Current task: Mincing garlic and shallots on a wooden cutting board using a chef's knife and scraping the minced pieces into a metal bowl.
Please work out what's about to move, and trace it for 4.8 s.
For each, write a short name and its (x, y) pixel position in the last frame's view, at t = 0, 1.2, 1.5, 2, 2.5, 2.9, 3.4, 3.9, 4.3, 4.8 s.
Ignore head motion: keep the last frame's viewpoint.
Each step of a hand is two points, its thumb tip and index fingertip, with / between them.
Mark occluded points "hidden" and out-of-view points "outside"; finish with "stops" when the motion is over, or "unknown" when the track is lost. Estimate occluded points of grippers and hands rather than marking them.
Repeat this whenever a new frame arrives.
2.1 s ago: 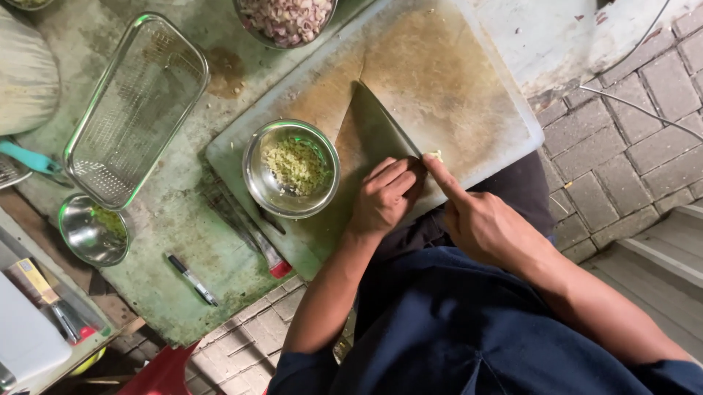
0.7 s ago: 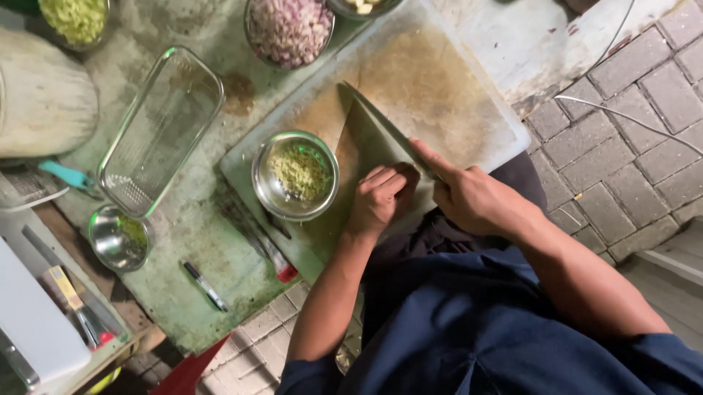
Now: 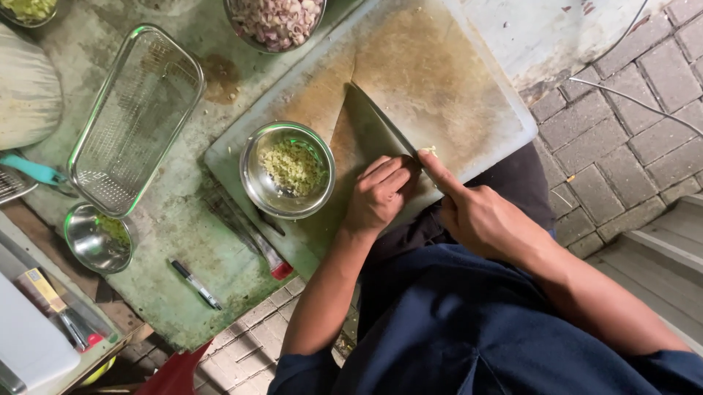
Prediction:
chef's knife with black handle: (406, 143) (403, 136) (401, 135) (410, 147) (400, 137) (412, 147) (407, 147) (396, 135) (434, 144) (429, 160)
small pile of chopped garlic: (424, 155) (428, 152) (428, 153) (428, 154) (431, 154) (415, 169) (431, 158) (437, 159) (432, 169) (427, 168)
left hand: (402, 165)/(405, 187) (397, 169)/(398, 190) (413, 169)/(405, 200) (399, 171)/(395, 190) (397, 173)/(398, 191) (407, 177)/(394, 191) (411, 169)/(402, 184) (406, 177)/(396, 193) (419, 169)/(412, 173) (469, 208)/(470, 177)
right hand: (450, 206)/(425, 149) (444, 198)/(422, 141) (443, 192)/(412, 131) (457, 207)/(429, 145) (441, 195)/(415, 138) (458, 204)/(423, 146) (451, 211)/(426, 151) (432, 197)/(408, 135) (480, 204)/(454, 143) (477, 210)/(485, 187)

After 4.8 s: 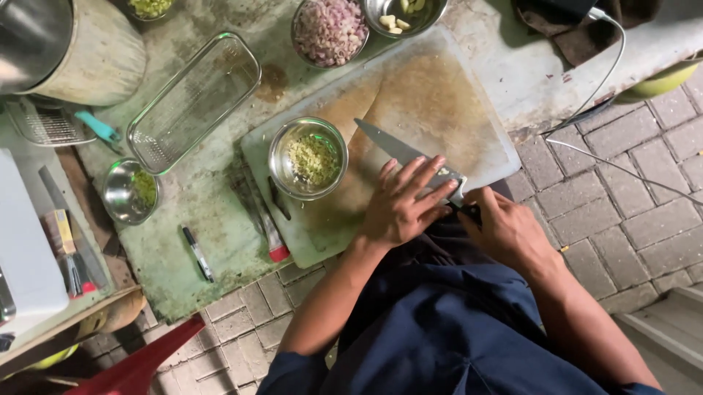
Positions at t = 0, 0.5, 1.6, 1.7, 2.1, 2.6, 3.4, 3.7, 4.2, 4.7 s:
chef's knife with black handle: (426, 169) (526, 233) (458, 208) (458, 212) (454, 206) (455, 211) (458, 212) (457, 212) (457, 206) (446, 204)
left hand: (452, 207)/(456, 181) (433, 198)/(435, 164) (417, 176)/(429, 171) (419, 182)/(429, 176) (431, 196)/(432, 177) (415, 177)/(419, 183) (414, 183)/(417, 175) (414, 174)/(419, 171) (417, 181)/(415, 173) (412, 170)/(418, 172)
right hand: (461, 218)/(469, 197) (562, 283)/(570, 252) (482, 236)/(468, 218) (483, 241)/(469, 223) (476, 246)/(466, 223) (480, 254)/(473, 228) (482, 258)/(474, 218) (483, 257)/(472, 216) (485, 253)/(475, 213) (478, 257)/(465, 214)

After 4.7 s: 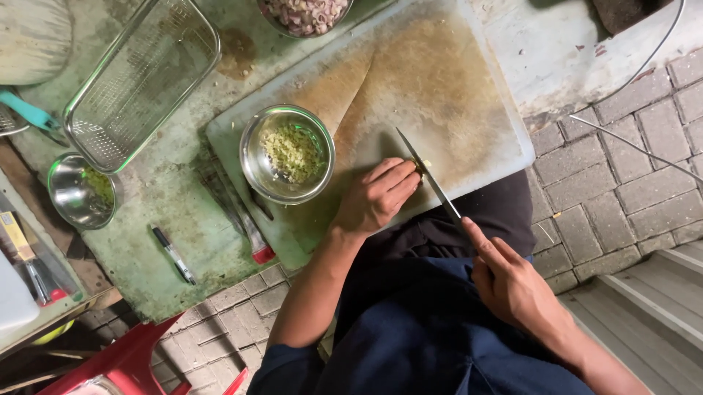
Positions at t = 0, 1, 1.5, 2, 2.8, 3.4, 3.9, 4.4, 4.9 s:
chef's knife with black handle: (448, 205) (424, 182) (424, 178) (412, 158) (404, 160) (401, 158) (435, 170) (421, 162) (421, 157)
small pile of chopped garlic: (422, 167) (421, 167) (419, 172) (414, 178) (420, 164) (419, 164) (419, 172) (417, 168) (416, 177)
left hand: (412, 173)/(418, 174) (413, 179)/(415, 176) (406, 180)/(407, 183) (403, 182)/(395, 197) (389, 177)/(397, 187) (384, 183)/(389, 190) (407, 171)/(418, 171) (399, 173)/(416, 176) (402, 176)/(407, 183)
right hand: (481, 264)/(470, 218) (447, 240)/(440, 187) (452, 233)/(438, 178) (441, 216)/(430, 156) (428, 228)/(422, 171) (427, 229)/(413, 173) (462, 228)/(446, 173) (432, 231)/(434, 172) (436, 228)/(436, 156)

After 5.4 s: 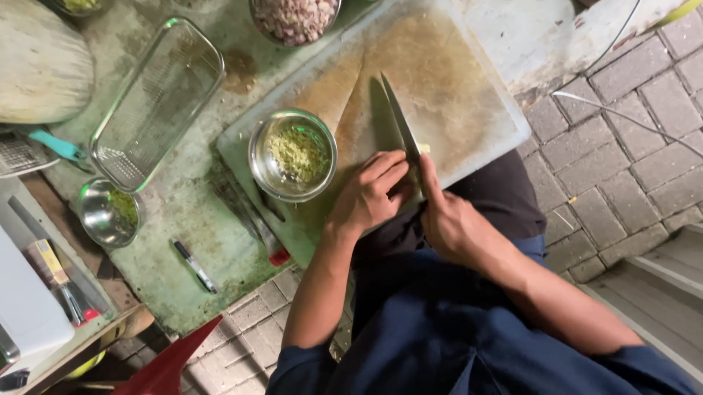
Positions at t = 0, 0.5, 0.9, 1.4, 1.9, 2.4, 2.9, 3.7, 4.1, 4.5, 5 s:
chef's knife with black handle: (412, 149) (412, 143) (430, 135) (426, 144) (418, 142) (405, 146) (419, 145) (413, 148) (433, 150) (358, 159) (314, 179)
small pile of chopped garlic: (422, 151) (409, 165) (417, 159) (423, 164) (416, 156) (420, 149) (414, 160) stops
left hand: (409, 179)/(409, 172) (409, 181)/(402, 172) (405, 170)/(404, 158) (402, 156)/(418, 155) (397, 160)/(412, 163) (388, 160)/(401, 168) (389, 160)/(402, 165) (398, 163)/(405, 164) (394, 163)/(395, 166) (367, 178)/(376, 167) (341, 173)/(328, 155)
right hand: (428, 218)/(427, 155) (434, 210)/(423, 142) (462, 195)/(447, 138) (453, 210)/(439, 144) (441, 217)/(436, 148) (426, 213)/(416, 152) (450, 214)/(431, 140) (437, 213)/(425, 150) (463, 209)/(457, 168) (413, 206)/(426, 181) (355, 200)/(361, 174)

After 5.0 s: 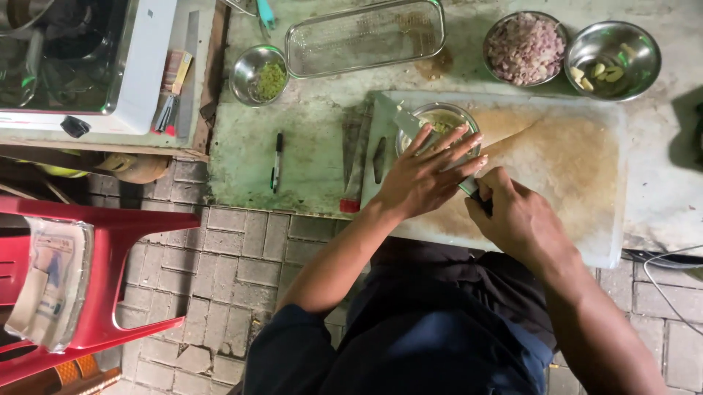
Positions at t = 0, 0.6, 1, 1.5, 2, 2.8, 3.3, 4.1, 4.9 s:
chef's knife with black handle: (453, 167) (535, 213) (544, 195) (488, 155) (486, 198) (537, 281) (492, 240) (485, 261) (474, 224)
small pile of chopped garlic: (520, 214) (520, 214) (520, 214) (520, 214) (520, 214) (520, 214) (488, 186) (433, 137) (444, 148)
left hand: (469, 180)/(485, 158) (449, 173)/(447, 129) (424, 133)/(440, 125) (472, 199)/(494, 162) (462, 167)/(479, 129) (513, 217)/(511, 184) (551, 206)/(519, 162) (370, 114)/(419, 80) (335, 125)/(416, 80)
right hand: (470, 204)/(489, 190) (557, 271)/(575, 263) (575, 235)/(565, 219) (512, 185)/(498, 173) (518, 224)/(503, 215) (546, 318)/(542, 300) (489, 272)/(488, 258) (497, 305)/(498, 283) (482, 259)/(477, 245)

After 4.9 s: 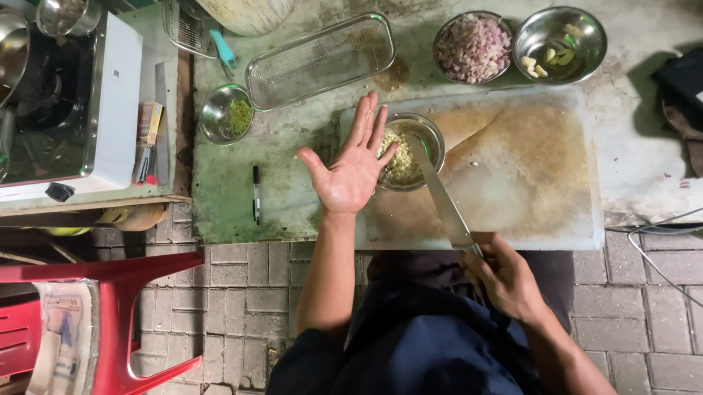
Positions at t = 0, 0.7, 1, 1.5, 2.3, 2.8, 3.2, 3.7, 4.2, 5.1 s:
chef's knife with black handle: (455, 225) (445, 239) (453, 231) (438, 236) (457, 220) (448, 231) (444, 237) (446, 216) (447, 219) (458, 226)
left hand: (294, 153)/(367, 97) (296, 152)/(371, 100) (288, 155)/(362, 104) (285, 161)/(355, 105) (280, 174)/(355, 114) (281, 173)/(353, 116) (293, 171)/(366, 123) (299, 190)/(389, 142) (293, 190)/(374, 131) (400, 230)/(390, 131)
right hand: (467, 259)/(461, 246) (463, 266)/(453, 251) (469, 264)/(462, 252) (454, 267)/(447, 249) (471, 253)/(462, 236) (468, 262)/(457, 245) (467, 268)/(457, 252) (461, 254)/(454, 233) (466, 257)/(457, 236) (478, 258)/(468, 238)

